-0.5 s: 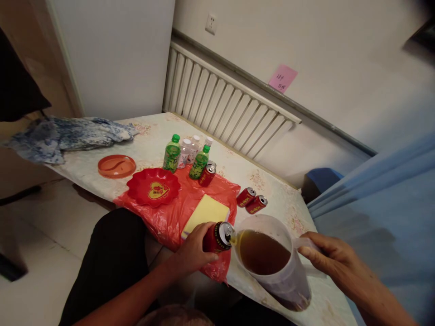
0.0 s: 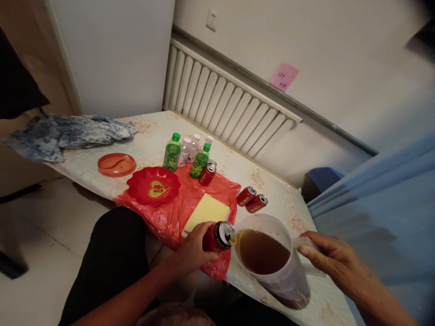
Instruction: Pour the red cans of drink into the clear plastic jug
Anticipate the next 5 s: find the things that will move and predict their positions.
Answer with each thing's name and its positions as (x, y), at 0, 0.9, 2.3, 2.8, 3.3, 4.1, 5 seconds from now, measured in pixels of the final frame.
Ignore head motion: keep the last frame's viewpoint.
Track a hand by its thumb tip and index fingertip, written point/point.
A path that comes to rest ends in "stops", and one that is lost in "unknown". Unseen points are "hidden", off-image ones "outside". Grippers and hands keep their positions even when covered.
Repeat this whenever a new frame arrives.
red drink can: (217, 237) (208, 231) (188, 224) (210, 220) (239, 234) (272, 221) (267, 211)
clear plastic jug: (272, 260) (252, 245) (199, 177) (200, 174) stops
left hand: (212, 255)/(217, 223) (209, 247)/(208, 218) (186, 240)/(188, 212) (212, 236)/(210, 210) (236, 247)/(235, 220) (210, 215)/(208, 212) (208, 216)/(207, 211)
right hand: (296, 244)/(306, 261) (282, 234)/(284, 248) (223, 176)/(220, 182) (216, 231)/(219, 212) (237, 242)/(240, 226) (270, 220)/(273, 219) (261, 215)/(268, 212)

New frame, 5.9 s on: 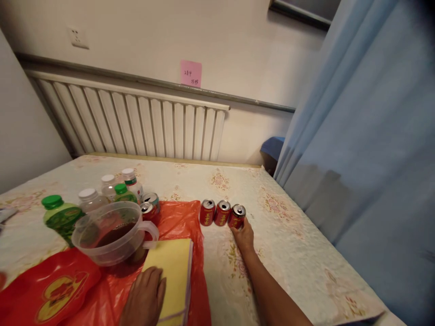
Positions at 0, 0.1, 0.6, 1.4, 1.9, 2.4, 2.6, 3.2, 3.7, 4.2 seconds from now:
left hand: (164, 280)/(162, 272) (164, 280)/(162, 272) (163, 280)/(163, 272) (162, 279)/(162, 273) (162, 280)/(162, 273) (162, 280)/(162, 273) (162, 280)/(162, 273) (160, 280)/(163, 276) (158, 284)/(162, 284) (170, 278)/(168, 256)
right hand: (233, 227)/(238, 217) (233, 227)/(238, 216) (233, 227)/(238, 217) (234, 229)/(239, 217) (234, 228)/(238, 218) (234, 228)/(239, 219) (233, 228)/(239, 219) (236, 231)/(243, 221) (241, 248)/(243, 240) (240, 253)/(241, 246)

